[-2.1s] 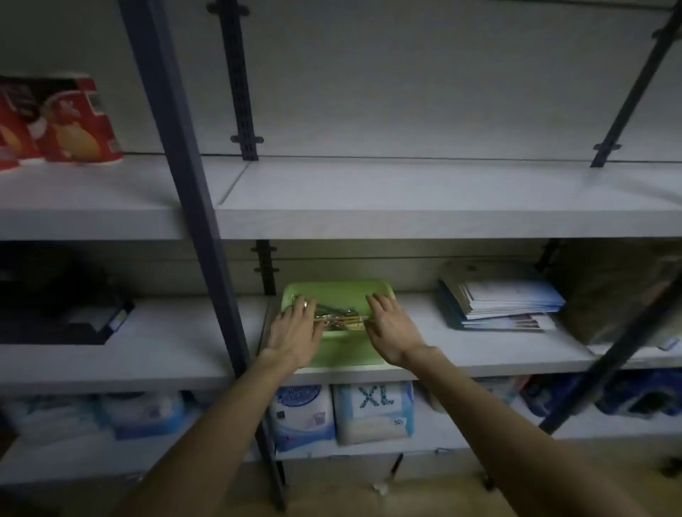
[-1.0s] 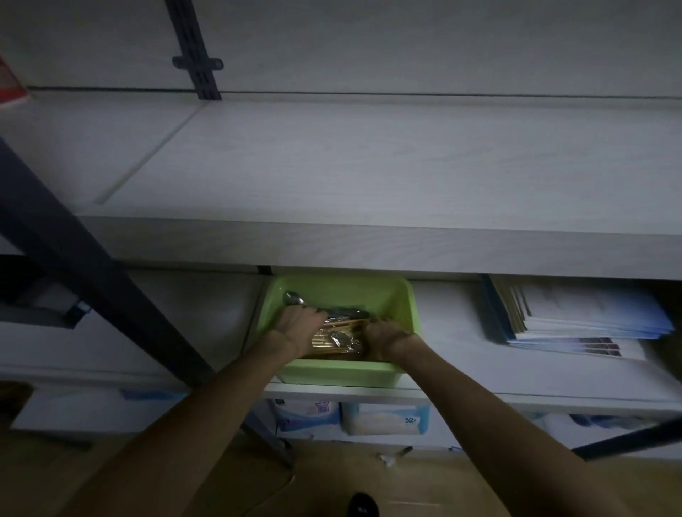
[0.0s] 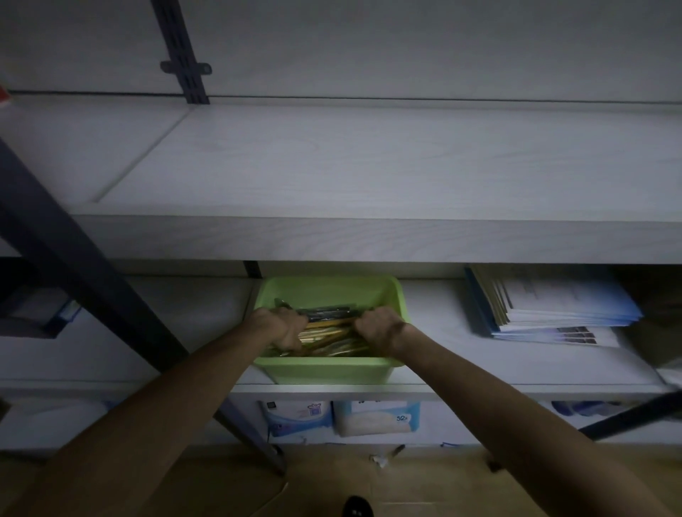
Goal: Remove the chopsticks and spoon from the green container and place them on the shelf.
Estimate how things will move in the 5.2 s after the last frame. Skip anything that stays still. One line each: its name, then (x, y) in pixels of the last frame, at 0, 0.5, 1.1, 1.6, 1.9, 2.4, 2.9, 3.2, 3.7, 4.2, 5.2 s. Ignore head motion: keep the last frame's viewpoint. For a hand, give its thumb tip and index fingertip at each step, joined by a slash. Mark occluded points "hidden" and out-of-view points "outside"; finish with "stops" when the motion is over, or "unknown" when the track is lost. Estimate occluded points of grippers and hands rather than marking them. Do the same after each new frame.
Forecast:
bunch of wrapped chopsticks: (318, 332) (315, 315) (320, 310) (322, 298) (311, 290) (319, 290) (487, 392) outside outside outside outside
bunch of wrapped brown chopsticks: (343, 341) (326, 333) (339, 331) (344, 332) (351, 331) (405, 322) (621, 417) outside hidden outside outside
small bunch of wrapped metal spoons: hidden hidden hidden hidden (365, 320) (426, 312) (638, 418) outside outside outside outside
left hand: (298, 343)/(295, 332) (291, 326)/(285, 319) (289, 309)/(289, 305) (281, 307)/(285, 299) (281, 304)/(279, 299) (293, 320)/(296, 313) (442, 448)/(444, 421) outside outside outside outside
right hand: (362, 330)/(364, 325) (369, 319)/(366, 310) (373, 319)/(371, 308) (383, 322)/(387, 319) (392, 334)/(405, 336) (436, 345)/(446, 363) (635, 473)/(620, 478) outside outside outside outside

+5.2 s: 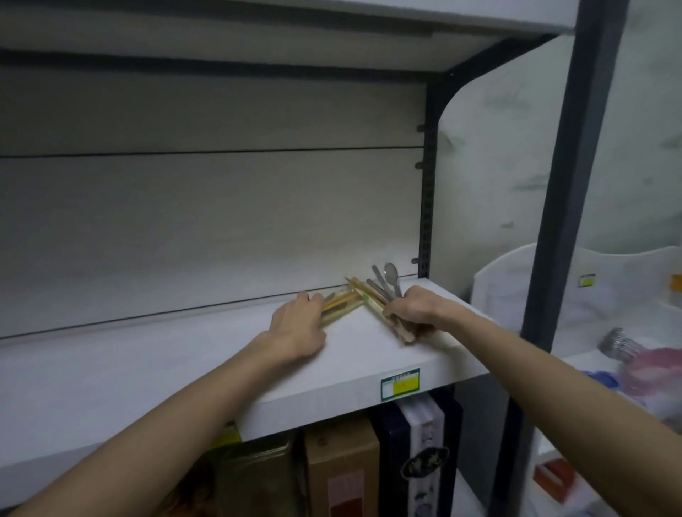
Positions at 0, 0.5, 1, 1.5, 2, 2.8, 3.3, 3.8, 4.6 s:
bunch of wrapped chopsticks: (339, 306) (355, 321) (364, 330) (374, 326) (366, 320) (366, 320) (366, 320) (366, 320) hidden
bunch of wrapped brown chopsticks: (379, 309) (391, 315) (404, 318) (403, 322) (396, 314) (396, 314) (396, 314) (396, 314) hidden
small bunch of wrapped metal spoons: (388, 282) (414, 283) (411, 275) (398, 285) (395, 287) (404, 271) (285, 317) (207, 349) (10, 414)
wrapped metal spoon: (328, 297) (346, 299) (350, 304) (364, 302) (363, 309) (309, 311) (231, 337) (186, 351) hidden
left hand: (316, 327)/(318, 305) (372, 307)/(339, 300) (361, 307)/(342, 304) (380, 317)/(355, 292) (368, 312)/(352, 316) (307, 303)/(306, 321) (248, 333)/(215, 313) (186, 356)/(171, 351) outside
right hand: (391, 311)/(400, 321) (400, 293)/(404, 319) (405, 294)/(417, 315) (399, 305)/(408, 316) (398, 315)/(411, 320) (396, 292)/(409, 310) (273, 313)/(294, 323) (216, 341)/(224, 349) outside

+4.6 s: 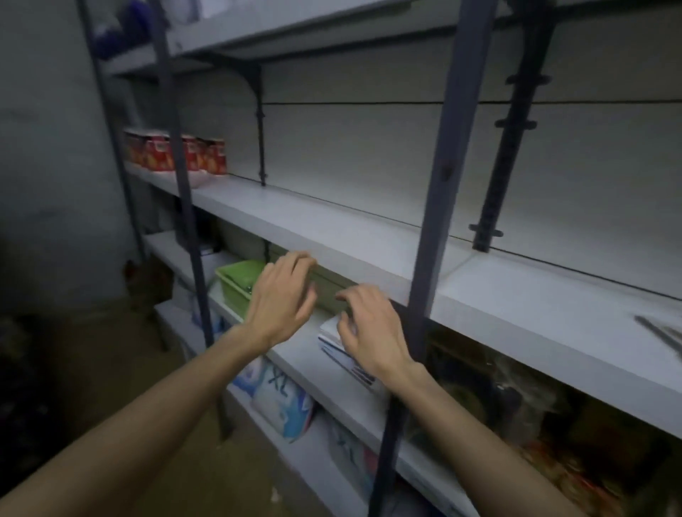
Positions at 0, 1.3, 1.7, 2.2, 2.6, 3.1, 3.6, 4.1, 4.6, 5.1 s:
bunch of wrapped metal spoons: hidden (255, 287) (255, 287) (252, 284) (249, 281) (246, 277) (242, 264) (239, 253) (228, 254) (259, 233)
few wrapped pale chopsticks: hidden (247, 294) (247, 294) (247, 294) (248, 292) (250, 291) (256, 281) (258, 278) (250, 282) (302, 260)

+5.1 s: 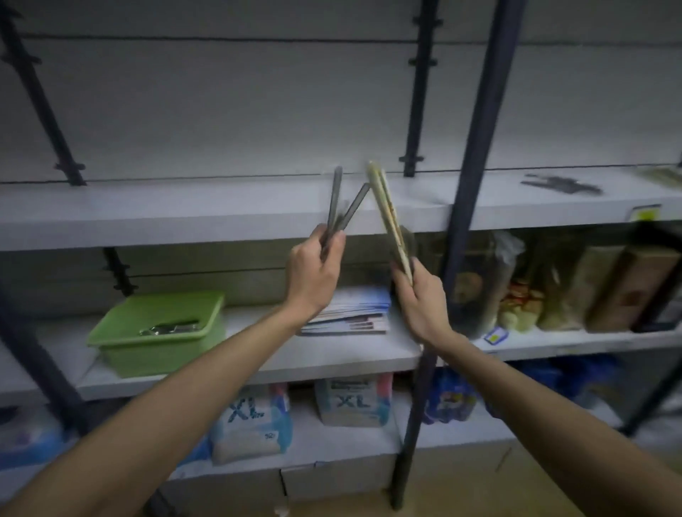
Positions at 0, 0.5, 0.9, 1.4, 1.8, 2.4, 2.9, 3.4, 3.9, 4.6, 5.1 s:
bunch of wrapped metal spoons: (340, 211) (543, 149) (556, 152) (557, 153) (546, 168) (554, 195) (555, 194) (541, 185) stops
few wrapped pale chopsticks: (390, 222) (592, 142) (610, 143) (588, 146) (588, 167) (602, 147) (607, 165) (670, 139) outside outside hidden
left hand: (338, 232)/(337, 251) (543, 176)/(546, 192) (553, 171)/(554, 175) (557, 163)/(551, 176) (548, 169)/(526, 168) (569, 173)/(529, 178) (548, 176)/(541, 179) (617, 161)/(609, 161) (658, 173)/(646, 173) (630, 122)/(623, 112) (431, 139)/(421, 111)
right hand: (394, 266)/(397, 279) (569, 181)/(548, 203) (609, 170)/(603, 180) (586, 163)/(587, 169) (580, 169)/(590, 171) (589, 165)/(587, 172) (584, 180)/(598, 181) (656, 153)/(659, 165) outside (645, 116)/(649, 95) (449, 141)/(458, 99)

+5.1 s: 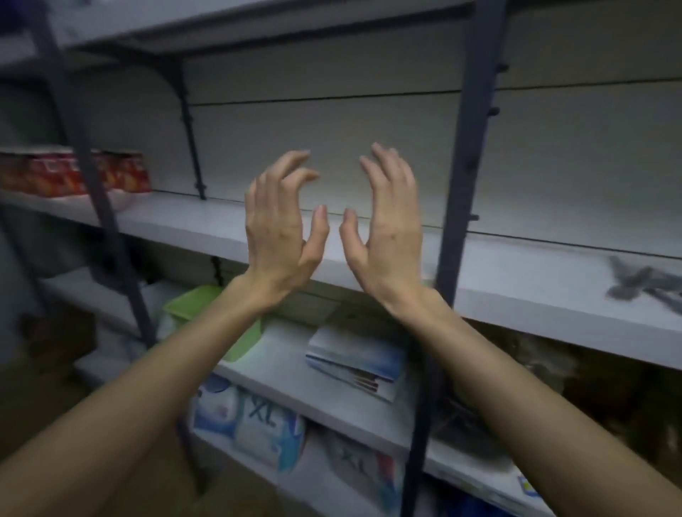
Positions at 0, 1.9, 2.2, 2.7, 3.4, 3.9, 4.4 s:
few yellow wooden chopsticks: hidden (217, 334) (215, 328) (218, 314) (209, 301) stops
bunch of yellow chopsticks with a spoon: hidden (226, 333) (220, 335) (217, 322) (211, 322) (213, 318) (214, 317)
left hand: (324, 204)/(314, 174) (204, 329)/(213, 320) (204, 324)/(202, 323) (204, 309)/(204, 310) (197, 296)/(191, 295) (197, 293)/(197, 293) (194, 285)/(192, 287)
right hand: (352, 208)/(368, 163) (221, 336)/(236, 337) (220, 332)/(237, 331) (226, 318)/(235, 319) (223, 323)/(232, 325) (222, 316)/(236, 319) (226, 320)/(228, 324)

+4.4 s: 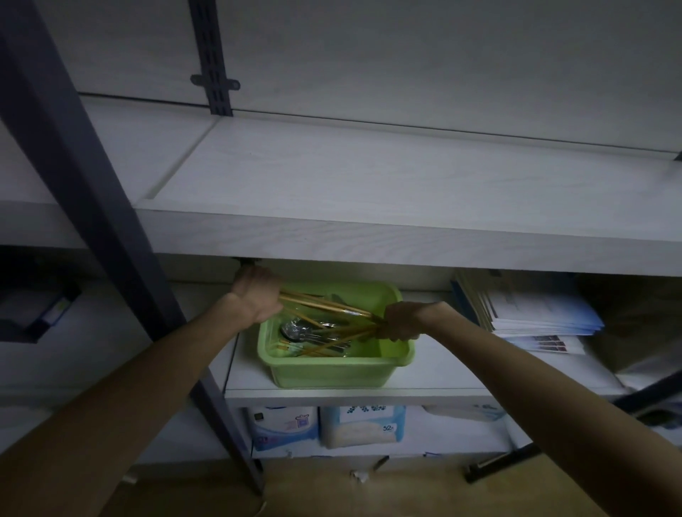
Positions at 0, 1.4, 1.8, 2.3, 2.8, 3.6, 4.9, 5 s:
few yellow wooden chopsticks: (320, 305) (349, 311) (353, 319) (475, 370) outside outside outside outside
bunch of yellow chopsticks with a spoon: (346, 336) (389, 317) (413, 326) (581, 391) outside outside outside outside
left hand: (274, 295)/(266, 298) (328, 345)/(329, 353) (327, 365)/(329, 375) (449, 433)/(457, 454) outside outside outside outside
right hand: (378, 336)/(393, 342) (395, 333)/(412, 351) (416, 343)/(435, 369) (578, 430)/(583, 473) outside outside outside outside

